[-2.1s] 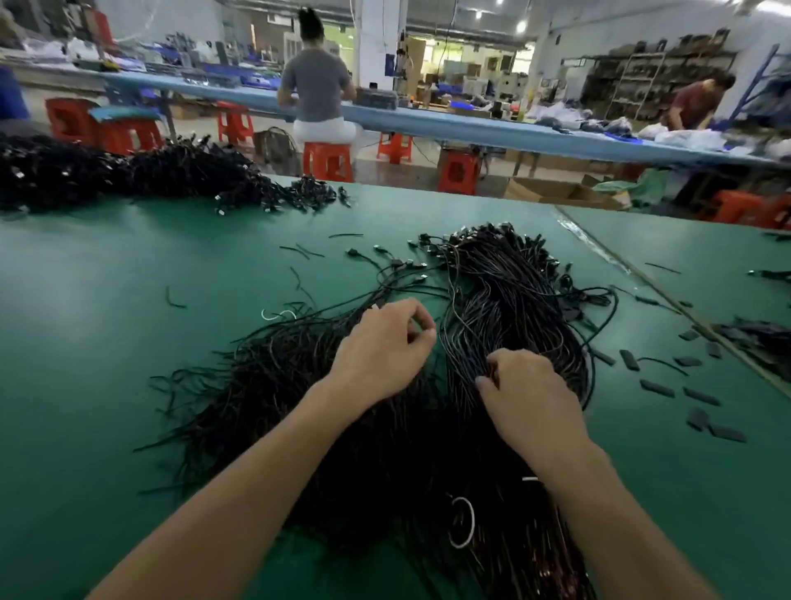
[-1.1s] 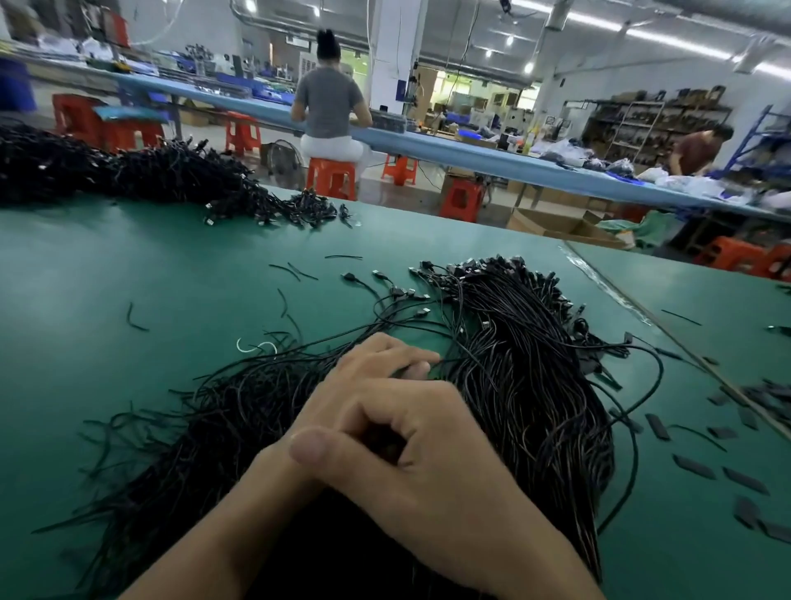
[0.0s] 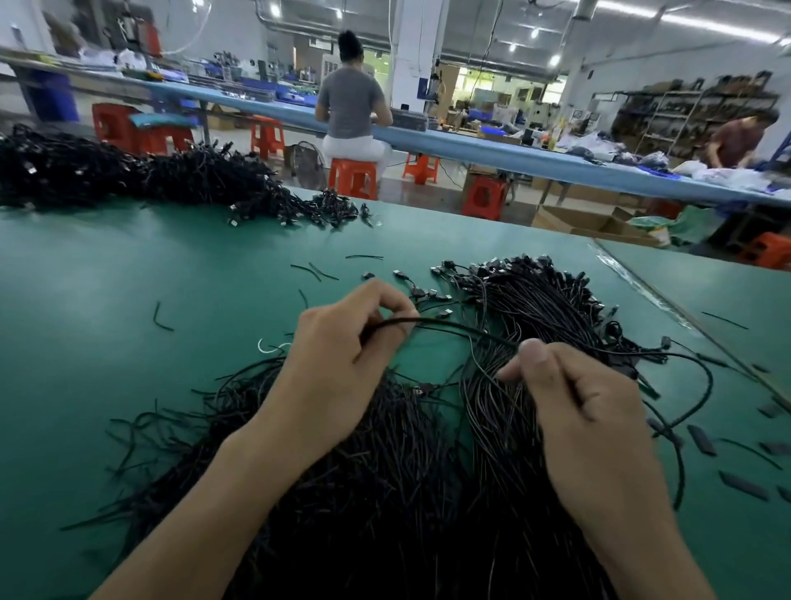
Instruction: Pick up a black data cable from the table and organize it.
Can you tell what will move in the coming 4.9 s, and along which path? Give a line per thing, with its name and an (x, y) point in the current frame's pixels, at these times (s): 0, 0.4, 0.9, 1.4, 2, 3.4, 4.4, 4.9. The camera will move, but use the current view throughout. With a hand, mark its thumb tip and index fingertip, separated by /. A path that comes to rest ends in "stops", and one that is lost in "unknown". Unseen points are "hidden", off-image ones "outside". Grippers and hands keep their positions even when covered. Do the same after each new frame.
black USB data cable: (445, 324) (453, 376) (378, 405) (460, 401) (390, 395) (406, 388) (436, 428) (444, 441)
left hand: (407, 321)/(414, 325) (430, 341)/(396, 420) (373, 271)/(455, 287) (472, 362)/(464, 453) (397, 306)/(419, 308) (410, 311)/(455, 316) (481, 371)/(433, 451) (467, 341)/(495, 434)
right hand: (533, 350)/(492, 377) (507, 376)/(501, 390) (411, 411)/(408, 440) (472, 393)/(473, 403) (423, 428)/(408, 449) (428, 416)/(413, 419) (456, 420)/(472, 419) (457, 381)/(475, 387)

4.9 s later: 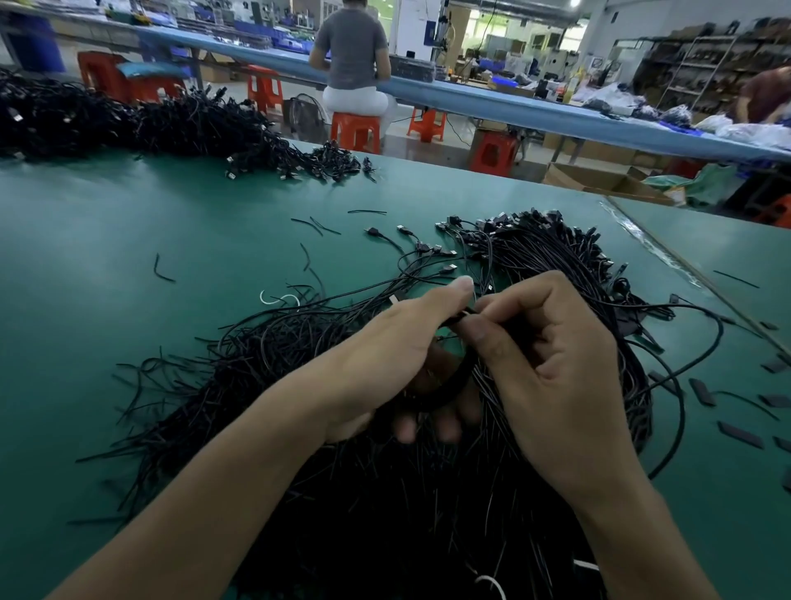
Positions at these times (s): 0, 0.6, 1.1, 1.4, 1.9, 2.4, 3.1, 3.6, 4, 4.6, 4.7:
black USB data cable: (447, 377) (400, 285) (437, 315) (436, 306) (416, 304) (429, 370) (444, 385) (466, 318) (464, 306) (492, 346) (496, 322)
black twist tie: hidden hidden (485, 296) (403, 272) (406, 304) hidden hidden (480, 321) (467, 312) (498, 349) (496, 344)
left hand: (473, 280)/(499, 371) (391, 238)/(386, 351) (462, 259)/(457, 357) (439, 257)/(456, 292) (416, 245)/(452, 313) (447, 325)/(426, 373) (473, 417)/(469, 410) (474, 329)/(480, 310) (457, 296)/(476, 288) (452, 333)/(503, 334) (464, 342)/(491, 337)
right hand: (462, 319)/(480, 323) (417, 408)/(428, 416) (505, 300)/(517, 294) (465, 327)/(451, 314) (435, 342)/(433, 329) (437, 360)/(432, 353) (443, 368)/(442, 368) (491, 307)/(513, 314) (479, 324)/(500, 321) (502, 315)/(533, 327) (509, 306)/(545, 325)

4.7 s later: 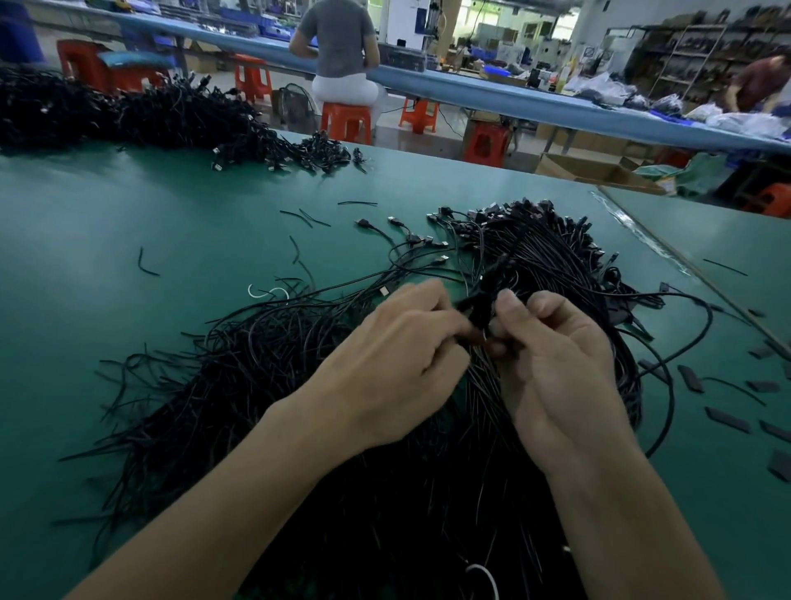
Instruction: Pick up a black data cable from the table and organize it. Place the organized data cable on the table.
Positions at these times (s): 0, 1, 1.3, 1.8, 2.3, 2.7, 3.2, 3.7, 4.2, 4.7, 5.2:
black USB data cable: (480, 309) (367, 226) (305, 253) (315, 276) stops
black USB data cable: hidden hidden hidden hidden (397, 343) (378, 275) (446, 297) (464, 285) (400, 307) (436, 307) (455, 318)
left hand: (453, 333)/(481, 327) (388, 252)/(379, 232) (299, 258)/(280, 240) (399, 299)/(432, 282) (465, 325)/(482, 300) (271, 152)/(264, 213) (410, 279)/(429, 268) (464, 297)/(431, 348) (411, 249)/(448, 246) (471, 244)/(457, 322) (466, 286)/(457, 323)
right hand: (498, 295)/(534, 314) (480, 340)/(480, 336) (477, 371)/(495, 360) (488, 352)/(493, 369) (331, 437)/(360, 445) (495, 316)/(537, 367) (439, 309)/(418, 301) (582, 269)/(559, 281) (424, 352)/(422, 383) (488, 288)/(466, 320) (481, 302)/(467, 325)

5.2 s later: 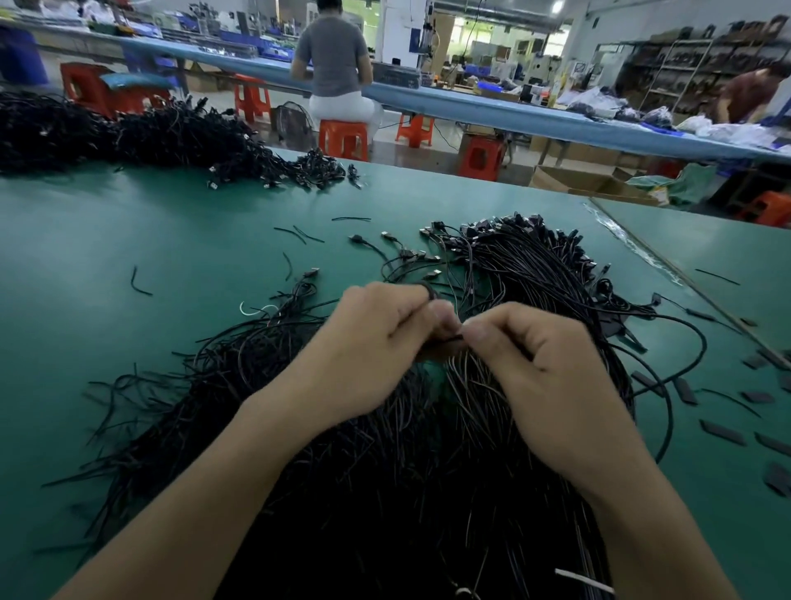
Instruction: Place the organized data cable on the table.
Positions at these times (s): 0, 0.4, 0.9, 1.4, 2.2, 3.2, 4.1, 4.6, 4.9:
black USB data cable: (439, 336) (381, 301) (437, 363) (425, 365) (419, 364) (417, 361) (369, 288) (415, 317) (440, 337)
black twist tie: hidden hidden hidden hidden hidden hidden (428, 412) (465, 307) (396, 290)
left hand: (449, 304)/(443, 340) (392, 217)/(392, 266) (456, 306)/(432, 369) (456, 303)/(410, 359) (443, 304)/(454, 364) (449, 299)/(427, 395) (370, 238)/(402, 316) (411, 253)/(426, 364) (439, 285)/(460, 316)
right hand: (462, 321)/(450, 343) (445, 324)/(419, 354) (439, 356)/(436, 369) (443, 348)/(450, 349) (447, 326)/(462, 323) (410, 409)/(437, 440) (435, 405)/(411, 415) (475, 311)/(472, 311) (440, 335)/(433, 320)

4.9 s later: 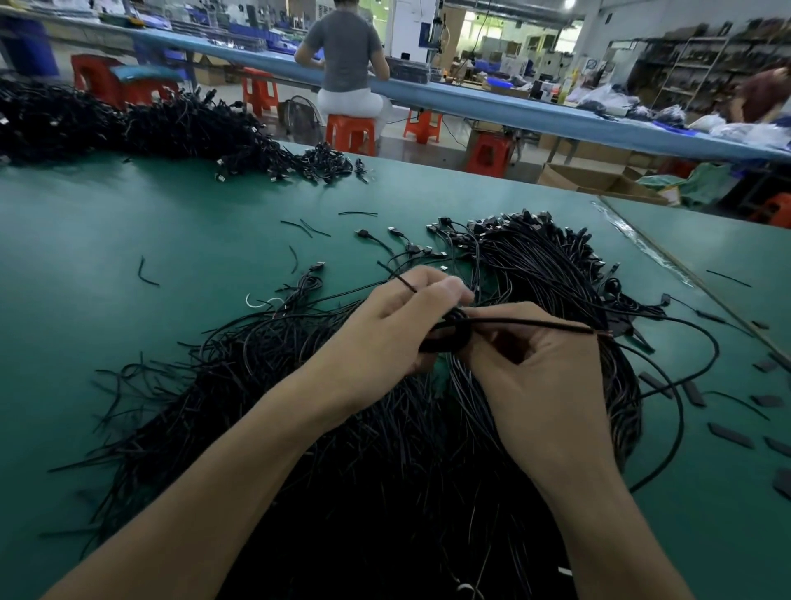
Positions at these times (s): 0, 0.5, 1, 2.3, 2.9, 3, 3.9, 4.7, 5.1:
black USB data cable: (447, 332) (434, 308) (423, 303) (429, 365) (432, 369) (433, 369) (437, 364) (434, 367) (441, 351)
black twist tie: (404, 283) (386, 275) (375, 274) hidden hidden hidden hidden hidden (467, 325)
left hand: (447, 279)/(467, 311) (423, 244)/(473, 304) (411, 247)/(408, 320) (456, 413)/(423, 406) (440, 403)/(437, 397) (442, 406)/(438, 401) (451, 409)/(449, 403) (455, 404)/(444, 408) (466, 334)/(467, 339)
right hand: (447, 330)/(441, 314) (436, 332)/(428, 321) (426, 337)/(419, 338) (424, 368)/(420, 355) (430, 369)/(422, 366) (431, 370)/(423, 372) (433, 370)/(417, 346) (452, 355)/(433, 363) (476, 319)/(482, 318)

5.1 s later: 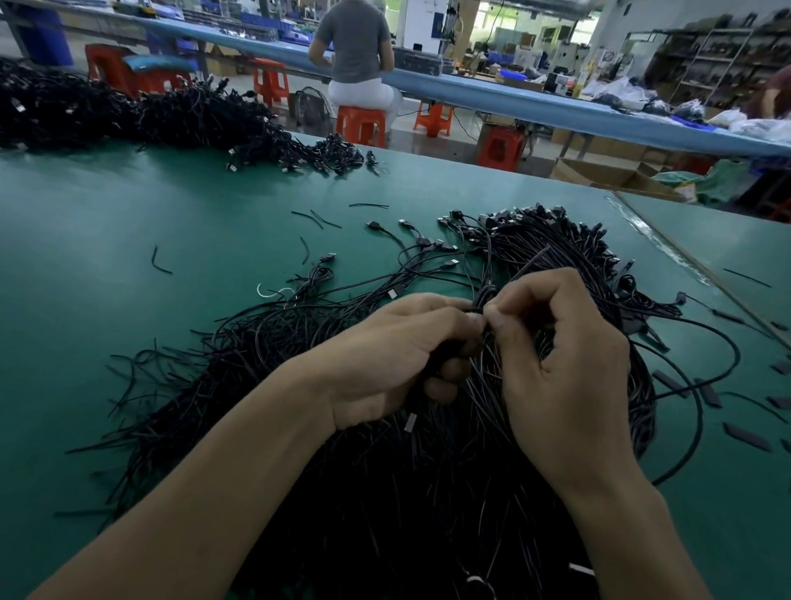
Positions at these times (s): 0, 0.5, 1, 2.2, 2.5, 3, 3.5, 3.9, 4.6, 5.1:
black USB data cable: (455, 343) (480, 310) (477, 309) (489, 291) (477, 292) (487, 322) (494, 315) (497, 290) (486, 315) (493, 306)
black twist tie: (482, 317) (499, 294) (485, 298) (494, 307) (488, 302) (496, 312) (498, 313) (496, 296) hidden hidden
left hand: (480, 326)/(482, 331) (488, 293)/(486, 316) (472, 278)/(472, 310) (498, 321)/(470, 272) (473, 307)/(478, 294) (451, 266)/(473, 246) (495, 329)/(478, 286) (490, 305)/(474, 301) (492, 293)/(477, 264) (486, 326)/(516, 294)
right hand: (492, 311)/(499, 309) (512, 292)/(539, 297) (493, 302)/(491, 295) (508, 295)/(495, 310) (495, 299)/(489, 301) (498, 304)/(485, 310) (507, 299)/(499, 310) (506, 292)/(509, 285) (478, 332)/(462, 317) (493, 308)/(484, 319)

